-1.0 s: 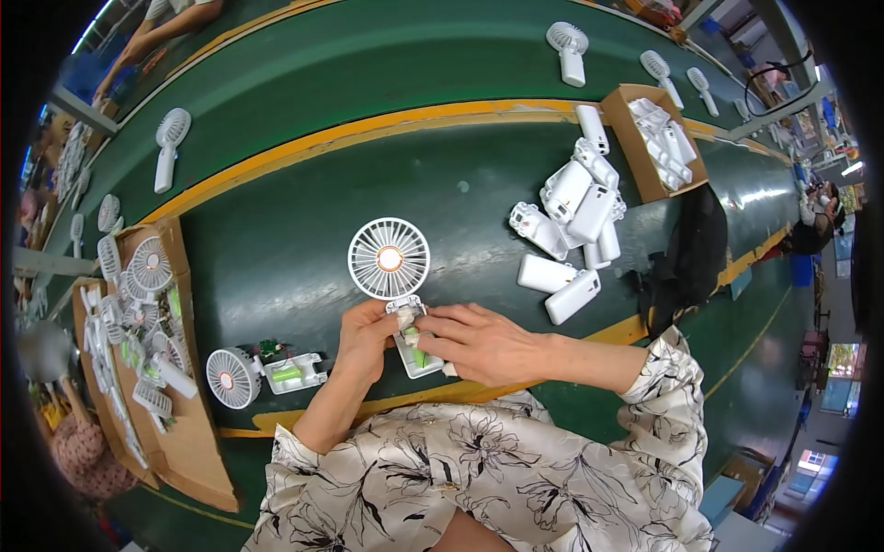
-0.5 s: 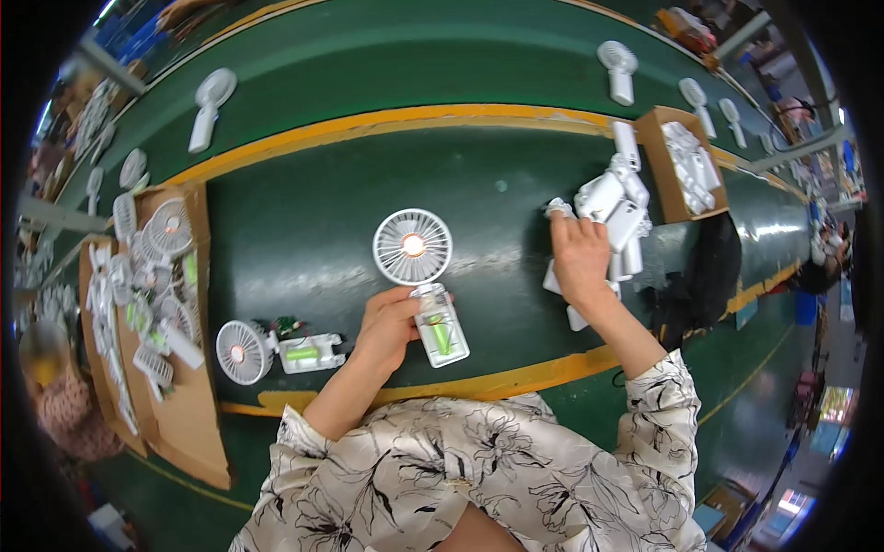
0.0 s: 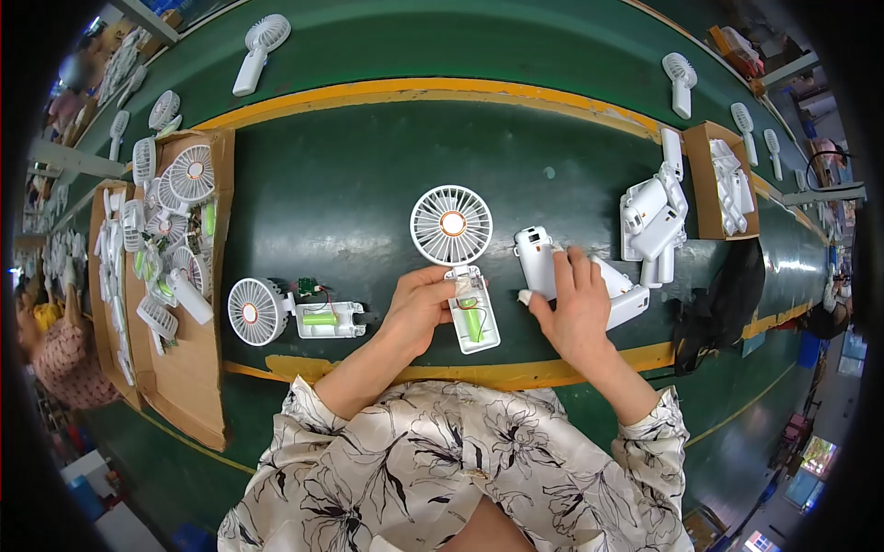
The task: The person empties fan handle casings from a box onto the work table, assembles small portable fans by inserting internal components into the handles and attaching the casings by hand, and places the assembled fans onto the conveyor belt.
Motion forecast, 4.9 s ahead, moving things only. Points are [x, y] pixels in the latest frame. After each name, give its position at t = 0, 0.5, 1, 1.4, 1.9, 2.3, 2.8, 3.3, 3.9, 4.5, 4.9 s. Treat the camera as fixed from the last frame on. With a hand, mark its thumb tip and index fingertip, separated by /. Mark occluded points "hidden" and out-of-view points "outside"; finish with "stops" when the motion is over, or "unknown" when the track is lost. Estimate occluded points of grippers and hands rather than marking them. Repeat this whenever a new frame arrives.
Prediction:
white portable fan with battery handle: [460, 259] [466, 261] [467, 258] [467, 258] [467, 256] [449, 249] [445, 250] [458, 241] [544, 29] stops
white handle casing cover: [537, 262] [532, 287] [475, 308] [477, 305] [481, 307] [478, 292] [476, 295] [483, 284] [552, 54] stops
white fan with wired open handle: [166, 113] [166, 113] [166, 113] [166, 113] [166, 113] [166, 113] [166, 113] [166, 113] [166, 113] [249, 55] [475, 210]
left hand: [458, 283]/[475, 274] [466, 283]/[478, 276] [446, 258]/[473, 268] [446, 258]/[476, 266] [467, 267]/[480, 271] [459, 261]/[472, 250] [464, 268]/[473, 247] [480, 276]/[481, 243] [286, 141]/[292, 137] [319, 76]/[325, 59] [417, 283]/[449, 278]
right hand: [544, 291]/[562, 252] [529, 325]/[554, 274] [483, 345]/[497, 294] [483, 336]/[496, 292] [481, 330]/[492, 293] [486, 306]/[502, 278] [468, 304]/[475, 282] [477, 296]/[481, 269] [467, 102]/[477, 66] [509, 228]/[511, 194] [547, 176]/[560, 156]

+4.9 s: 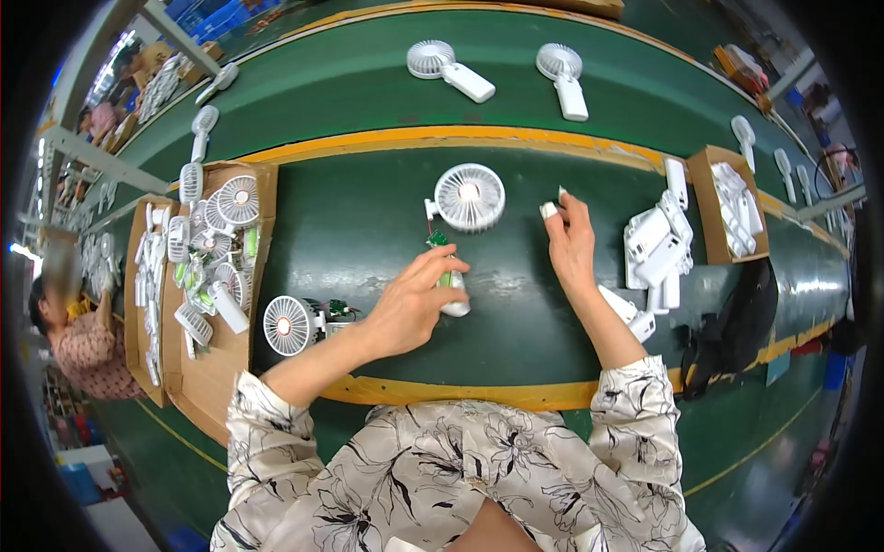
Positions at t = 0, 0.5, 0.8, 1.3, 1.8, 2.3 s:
white fan with wired open handle: [459, 228] [486, 266] [492, 261] [490, 284] [487, 282] [443, 252]
left hand: [432, 304]/[460, 299] [439, 294]/[413, 253] [441, 299]/[443, 277] [457, 300]/[459, 283] [478, 328]/[493, 305] [442, 266]/[455, 272]
right hand: [550, 211]/[562, 193] [518, 280]/[553, 226] [542, 255]/[576, 208] [545, 227]/[533, 204] [499, 226]/[493, 227] [501, 290]/[500, 270]

